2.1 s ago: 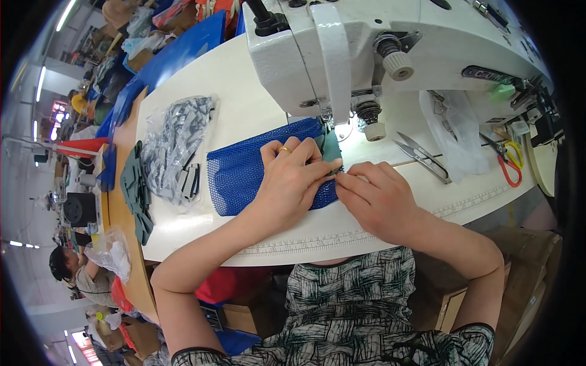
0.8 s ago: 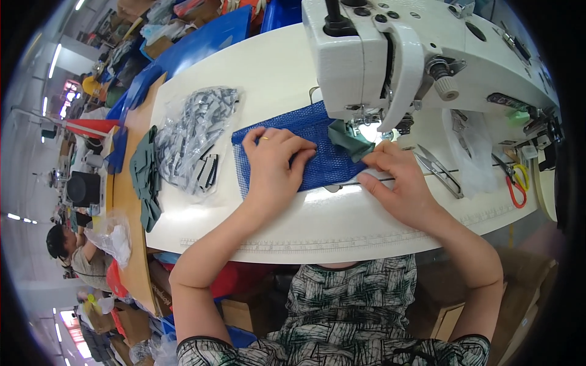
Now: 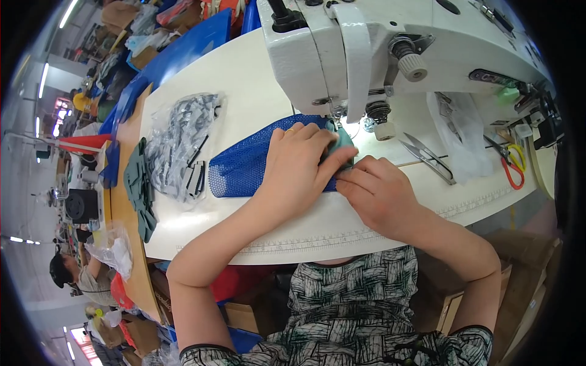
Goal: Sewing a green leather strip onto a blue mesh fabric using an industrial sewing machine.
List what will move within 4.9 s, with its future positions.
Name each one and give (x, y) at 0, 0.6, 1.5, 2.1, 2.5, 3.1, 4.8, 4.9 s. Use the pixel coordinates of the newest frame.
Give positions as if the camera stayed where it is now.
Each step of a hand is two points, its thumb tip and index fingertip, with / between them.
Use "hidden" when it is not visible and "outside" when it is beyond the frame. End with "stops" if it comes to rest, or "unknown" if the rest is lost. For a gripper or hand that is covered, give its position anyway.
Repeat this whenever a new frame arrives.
blue mesh fabric: (255, 159) (259, 151) (260, 165) (262, 158) (261, 157) (269, 162) (264, 158) (264, 158)
green leather strip: (342, 142) (328, 137) (340, 143) (337, 146) (323, 139) (341, 131) (322, 141) (322, 141)
left hand: (345, 157)/(334, 142) (326, 135)/(327, 131) (327, 166)/(339, 159) (321, 152)/(337, 140) (332, 139)/(331, 132) (328, 146)/(332, 141) (332, 141)/(331, 136) (333, 141)/(332, 137)
right hand: (351, 199)/(340, 185) (349, 198)/(342, 182) (360, 196)/(352, 179) (355, 185)/(348, 171) (349, 137)/(355, 139) (348, 135)/(353, 142) (341, 142)/(379, 129) (341, 142)/(382, 128)

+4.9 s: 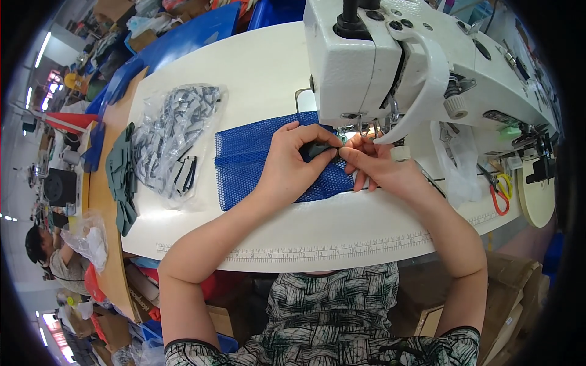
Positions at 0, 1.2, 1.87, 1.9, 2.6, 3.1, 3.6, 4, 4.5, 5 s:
blue mesh fabric: (259, 161) (257, 159) (244, 154) (244, 154) (242, 149) (247, 147) (256, 149) stops
green leather strip: (320, 150) (323, 145) (303, 151) (303, 151) (308, 151) (319, 154) (327, 154) (323, 154) stops
left hand: (334, 152)/(334, 148) (336, 151)/(326, 137) (315, 154)/(307, 136) (314, 154)/(306, 136) (315, 157)/(318, 146) (325, 161)/(325, 153) (329, 156)/(331, 151) (326, 155)/(326, 150) stops
right hand: (340, 154)/(377, 144) (341, 151)/(359, 150) (340, 157)/(336, 145) (341, 157)/(336, 145) (338, 154)/(339, 150) (337, 155)/(347, 151) (339, 155)/(346, 153) (472, 215)/(476, 213) (545, 182)/(556, 189) (553, 165)/(557, 171)

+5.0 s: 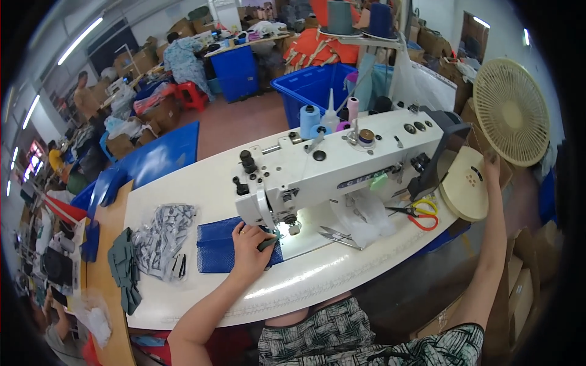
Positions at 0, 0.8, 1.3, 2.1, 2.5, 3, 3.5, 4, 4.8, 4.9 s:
right hand: (486, 150)/(494, 149) (486, 153)/(493, 153) (482, 151)/(490, 151) (481, 151)/(491, 152) (482, 151)/(490, 150) (483, 152)/(490, 151) (484, 151)/(491, 151) (484, 151)/(490, 150) (484, 168)/(500, 160) (486, 176)/(502, 170)

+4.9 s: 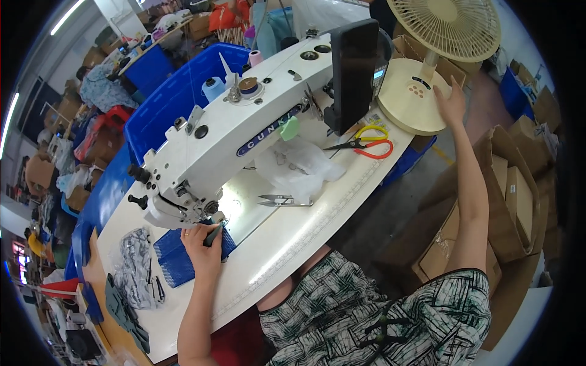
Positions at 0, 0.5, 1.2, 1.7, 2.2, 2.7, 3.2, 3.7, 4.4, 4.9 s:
blue mesh fabric: (176, 255) (175, 257) (173, 256) (171, 259) (173, 259) (170, 259) (170, 261) (172, 269) (197, 255) (198, 251)
green leather strip: (212, 235) (209, 237) (204, 237) (200, 240) (197, 237) (194, 232) (194, 241) (195, 250) (185, 247) (187, 243)
cream table fan: (431, 59) (426, 53) (416, 88) stops
green cup with white lid: hidden hidden hidden hidden (429, 162) (460, 239) (467, 236) stops
left hand: (220, 230)/(217, 229) (217, 232)/(211, 234) (213, 231)/(210, 229) (208, 235)/(205, 232) (206, 230)/(202, 231) (201, 226)/(197, 228) (201, 236)/(198, 236) (202, 246)/(200, 243) (191, 240)/(187, 241) (192, 234)/(188, 240)
right hand: (436, 83)/(452, 73) (437, 81)/(441, 79) (441, 119)/(454, 122) (386, 142)/(398, 126) (419, 167)/(440, 155) (458, 232)/(477, 236) (367, 142)/(358, 136) (369, 154)/(360, 152) (365, 141)/(357, 139) (371, 138)/(363, 136)

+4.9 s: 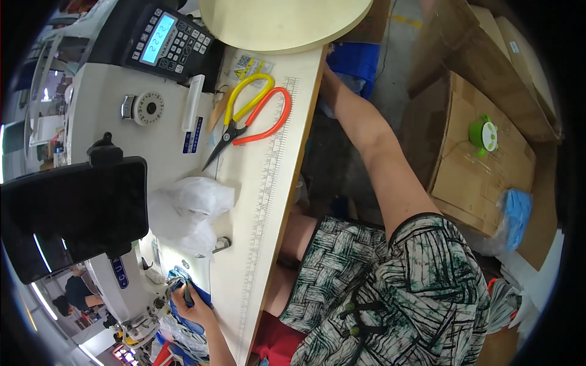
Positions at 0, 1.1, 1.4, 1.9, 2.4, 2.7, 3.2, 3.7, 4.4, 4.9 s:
blue mesh fabric: (200, 295) (202, 297) (204, 301) (201, 299) (205, 302) (205, 294) (190, 320) stops
cream table fan: (286, 18) (286, 18) (286, 18) (286, 18) (286, 18) (286, 18) outside outside (155, 223) (155, 223)
small blue plastic crate: (355, 64) (355, 64) (358, 68) (353, 67) (347, 71) stops
open cardboard box: (375, 26) (375, 26) (375, 26) (375, 26) (375, 26) (375, 26) (375, 26) (375, 26) outside outside
left hand: (185, 286)/(187, 291) (190, 289)/(188, 290) (190, 291)/(189, 292) (188, 290)/(188, 292) (189, 291)/(188, 293) (193, 287)/(190, 287) (194, 284)/(193, 285) (196, 281)/(194, 281) stops
right hand: (303, 57)/(293, 58) (367, 94)/(376, 94) (384, 85)/(394, 64) (370, 87)/(381, 55) (357, 84)/(368, 53) (364, 60)/(374, 42) outside outside outside outside

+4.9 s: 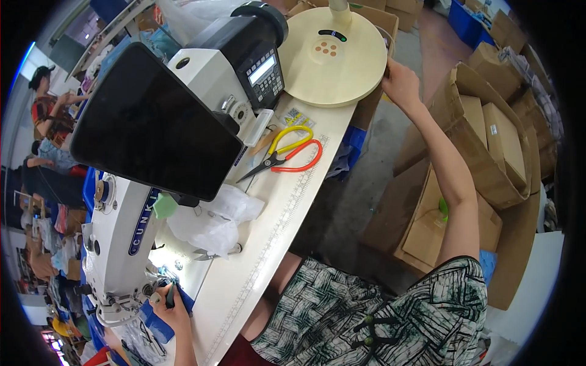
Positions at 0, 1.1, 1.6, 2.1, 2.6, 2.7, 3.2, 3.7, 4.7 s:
blue mesh fabric: (158, 324) (161, 310) (162, 311) (159, 313) (161, 315) (160, 315) (159, 314) stops
green leather strip: (170, 296) (183, 281) (184, 280) (183, 285) (179, 284) (178, 285) (184, 280) (182, 278) (177, 274)
open cardboard box: (383, 27) (331, 146) hidden hidden hidden hidden hidden hidden hidden
left hand: (173, 289)/(172, 287) (186, 279)/(183, 277) (185, 280)/(184, 277) (182, 288)/(183, 284) (181, 284)/(182, 283) (180, 284)/(180, 282) (185, 292)/(187, 286) (185, 294)/(190, 285) (182, 288)/(184, 278)
right hand: (381, 72)/(383, 65) (298, 213)/(291, 202) (199, 283)/(193, 281) (207, 286)/(196, 285) (206, 284)/(189, 281) (205, 284)/(188, 279) (207, 286)/(192, 283) (215, 285)/(200, 287) (206, 277)/(187, 275)

